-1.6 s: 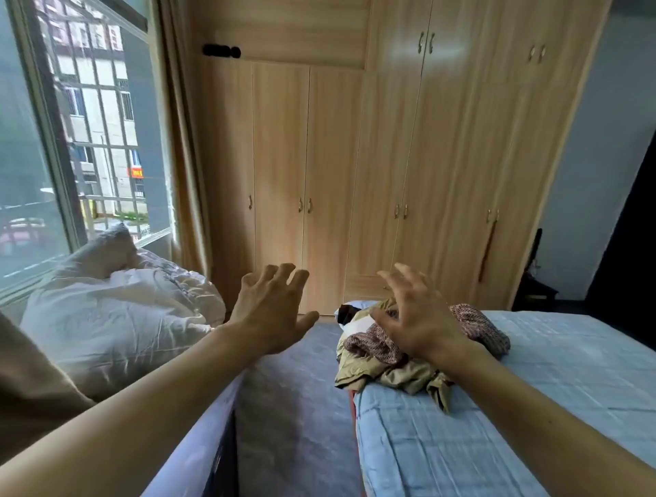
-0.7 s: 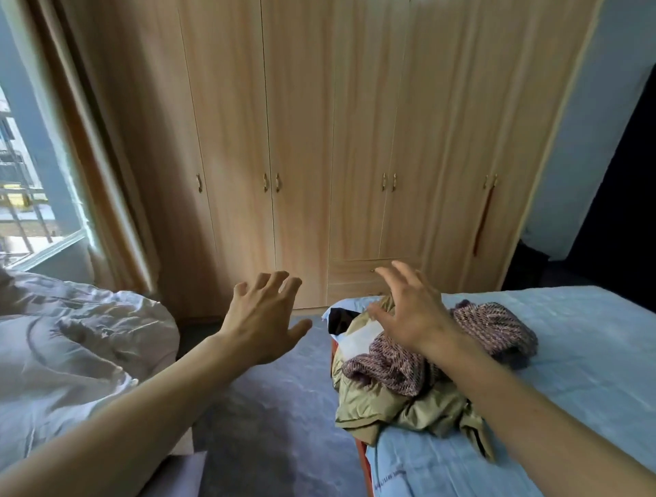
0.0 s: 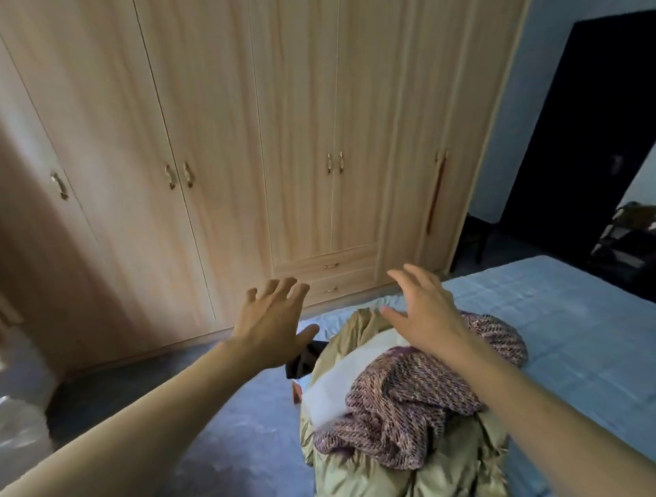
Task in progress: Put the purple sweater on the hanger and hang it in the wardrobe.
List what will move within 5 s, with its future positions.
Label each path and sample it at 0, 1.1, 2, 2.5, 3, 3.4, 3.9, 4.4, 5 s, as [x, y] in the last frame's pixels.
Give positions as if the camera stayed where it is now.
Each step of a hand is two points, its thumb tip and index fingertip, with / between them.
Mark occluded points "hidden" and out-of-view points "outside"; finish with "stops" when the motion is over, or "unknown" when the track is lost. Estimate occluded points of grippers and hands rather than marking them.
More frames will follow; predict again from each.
purple tweed sweater: [415, 395] [415, 395] [415, 395] [450, 371] [456, 395] [431, 378] [435, 321] [465, 248] [465, 244]
pink wire hanger: hidden [412, 328] [412, 328] [412, 328] [412, 328] [438, 321] [472, 247] [501, 145] [505, 151]
left hand: [319, 322]/[307, 284] [385, 257]/[389, 242] [413, 278]/[427, 269] [428, 316]/[443, 315] [441, 333]/[446, 337] [450, 316]/[454, 317] [470, 243]/[476, 247] [503, 162]/[507, 157] [486, 178]/[505, 158]
right hand: [379, 303]/[390, 266] [412, 262]/[431, 248] [425, 296]/[451, 293] [403, 338]/[423, 349] [414, 363]/[423, 363] [440, 355]/[445, 352] [482, 290]/[484, 288] [544, 198]/[545, 194] [542, 203]/[539, 195]

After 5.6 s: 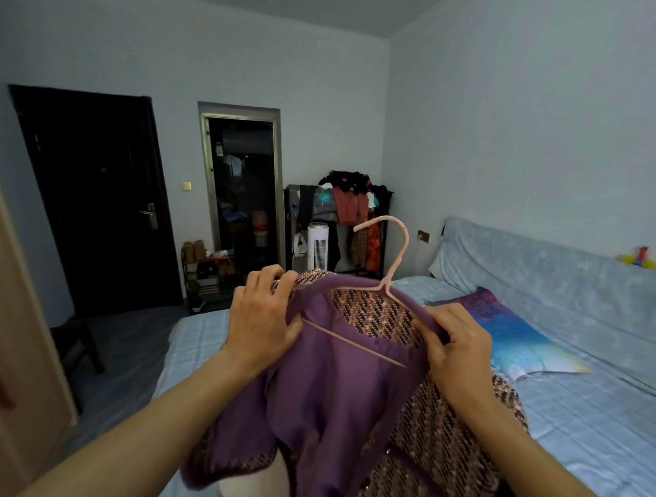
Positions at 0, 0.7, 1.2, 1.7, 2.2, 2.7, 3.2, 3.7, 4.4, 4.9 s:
purple tweed sweater: [354, 400] [358, 418] [350, 425] [343, 396] [358, 421] [351, 432] [330, 439] [344, 437] [355, 414] [355, 436]
pink wire hanger: [385, 286] [369, 305] [364, 296] [392, 283] [390, 302] [378, 321] [360, 318] [368, 312] [385, 305] [365, 311]
left hand: [297, 319]/[291, 281] [310, 333]/[308, 323] [347, 373]/[349, 355] [265, 298]/[276, 269] [260, 313]/[263, 312] [242, 310]/[246, 311] [294, 345]/[296, 349] [347, 380]/[350, 375] [325, 315]/[327, 317] [337, 337]/[345, 318]
right hand: [422, 324]/[418, 315] [405, 344]/[401, 343] [391, 341]/[390, 338] [420, 326]/[421, 319] [419, 340]/[421, 339] [412, 360]/[419, 363] [383, 363]/[391, 372] [392, 356]/[400, 364] [413, 345]/[420, 351] [398, 342]/[404, 345]

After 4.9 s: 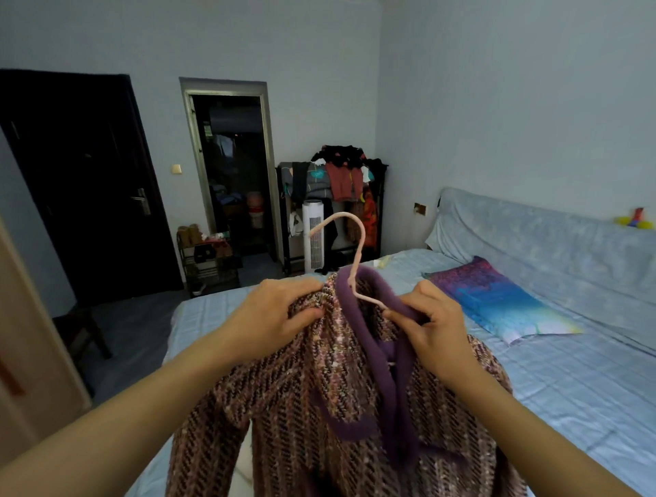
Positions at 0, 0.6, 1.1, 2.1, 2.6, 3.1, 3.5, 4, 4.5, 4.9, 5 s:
purple tweed sweater: [343, 400] [337, 405] [333, 413] [331, 437] [321, 446] [321, 424] [311, 420] [310, 419] [288, 409] [217, 411] [196, 423]
pink wire hanger: [353, 281] [319, 275] [317, 282] [312, 305] [309, 323] [320, 301] [299, 305] [312, 292] [297, 281] [237, 273] [211, 273]
left hand: [325, 307]/[333, 289] [289, 303]/[288, 281] [288, 311]/[284, 288] [288, 333]/[288, 313] [275, 346]/[278, 325] [294, 341]/[296, 318] [276, 342]/[277, 318] [286, 327]/[288, 303] [265, 328]/[258, 296] [184, 314]/[187, 284] [154, 319]/[157, 285]
right hand: [387, 309]/[393, 312] [402, 313]/[376, 295] [417, 322]/[410, 319] [433, 359]/[426, 353] [448, 350]/[440, 349] [367, 301]/[364, 300] [365, 336]/[361, 319] [341, 321]/[329, 315] [322, 312]/[314, 292] [260, 310]/[252, 288] [237, 314]/[228, 290]

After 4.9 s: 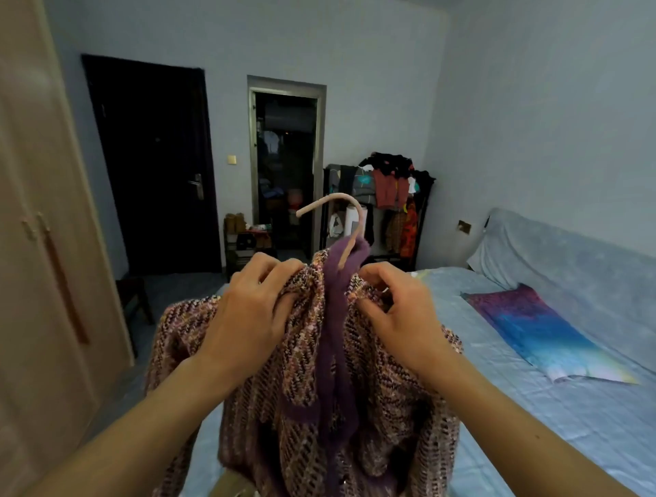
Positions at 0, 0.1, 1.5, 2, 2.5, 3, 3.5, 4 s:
purple tweed sweater: [318, 379] [304, 385] hidden hidden hidden hidden hidden hidden
pink wire hanger: [343, 261] [325, 258] hidden hidden hidden hidden hidden hidden
left hand: [296, 290]/[302, 265] [275, 290]/[282, 261] unknown
right hand: [357, 298]/[354, 277] [340, 297]/[336, 275] unknown

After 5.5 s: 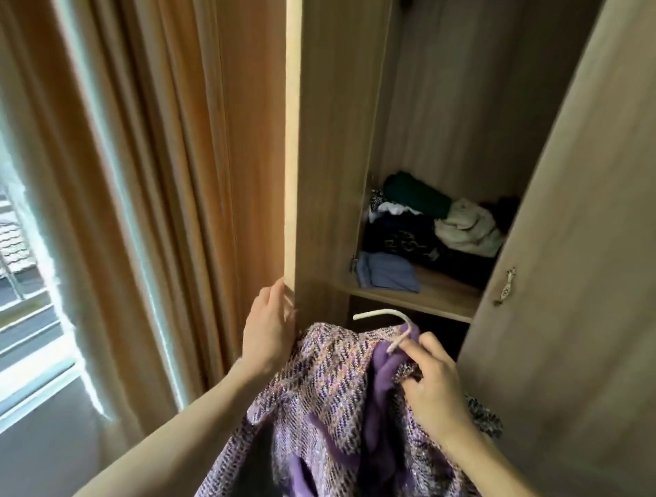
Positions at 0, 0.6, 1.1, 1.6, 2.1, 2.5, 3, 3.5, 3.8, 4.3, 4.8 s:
purple tweed sweater: [348, 410] [348, 415] [420, 419] [536, 404] [515, 356] [468, 313] [457, 286] [460, 284] [461, 297] [522, 347] [622, 437]
pink wire hanger: [394, 345] [389, 329] [481, 342] [563, 325] [539, 295] [492, 269] [474, 255] [475, 245] [486, 258] [543, 291] outside
left wooden wardrobe door: [326, 174] [332, 196] stops
right wooden wardrobe door: [574, 256] [574, 256] [574, 256] [574, 256] [574, 256] [574, 256] [574, 256] [621, 153] [617, 160] outside outside
left hand: [290, 307]/[289, 289] [333, 357]/[333, 329] [417, 345]/[419, 333] [546, 346]/[532, 325] [541, 315]/[529, 290] [483, 284]/[483, 268] [466, 267]/[465, 254] [469, 258]/[466, 245] [475, 271]/[475, 256] [534, 307]/[530, 289] [644, 374]/[638, 350]
right hand: [406, 380]/[389, 339] [402, 363]/[392, 323] [489, 379]/[473, 332] [566, 360]/[559, 317] [544, 324]/[541, 288] [486, 286]/[492, 260] [509, 245]/[511, 228] [509, 258]/[511, 246] [520, 273]/[522, 255] [579, 315]/[576, 291] outside

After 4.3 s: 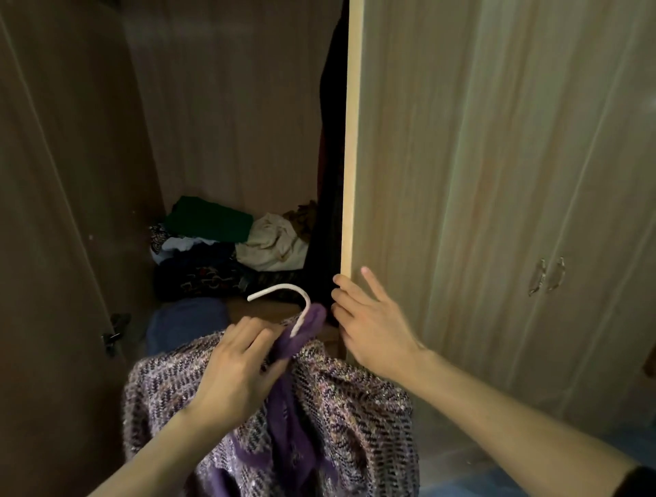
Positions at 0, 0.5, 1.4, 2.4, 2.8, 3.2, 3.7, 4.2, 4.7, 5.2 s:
purple tweed sweater: [282, 420] outside outside [398, 496] [343, 459] [320, 468] [294, 465] [325, 448] [354, 418] [310, 322]
pink wire hanger: [295, 330] [391, 380] [481, 385] [391, 346] [325, 328] [304, 360] [277, 331] [319, 284] [333, 243] [307, 166]
right wooden wardrobe door: [402, 205] [531, 215] [592, 225] [590, 219] stops
left hand: [288, 357]/[282, 332] [384, 415]/[375, 385] [473, 424]/[463, 385] [377, 385]/[379, 346] [308, 357]/[338, 328] [306, 369]/[332, 361] [252, 381]/[260, 380] [294, 375]/[294, 352] [279, 318]/[287, 300] [237, 245]/[248, 212]
right hand: [347, 335]/[339, 308] [476, 379]/[472, 350] [572, 394]/[591, 338] [410, 407]/[412, 385] [412, 343]/[398, 325] [329, 367]/[300, 342] [310, 348]/[298, 328] [355, 309]/[347, 291] [370, 290]/[377, 267] [348, 217]/[344, 188]

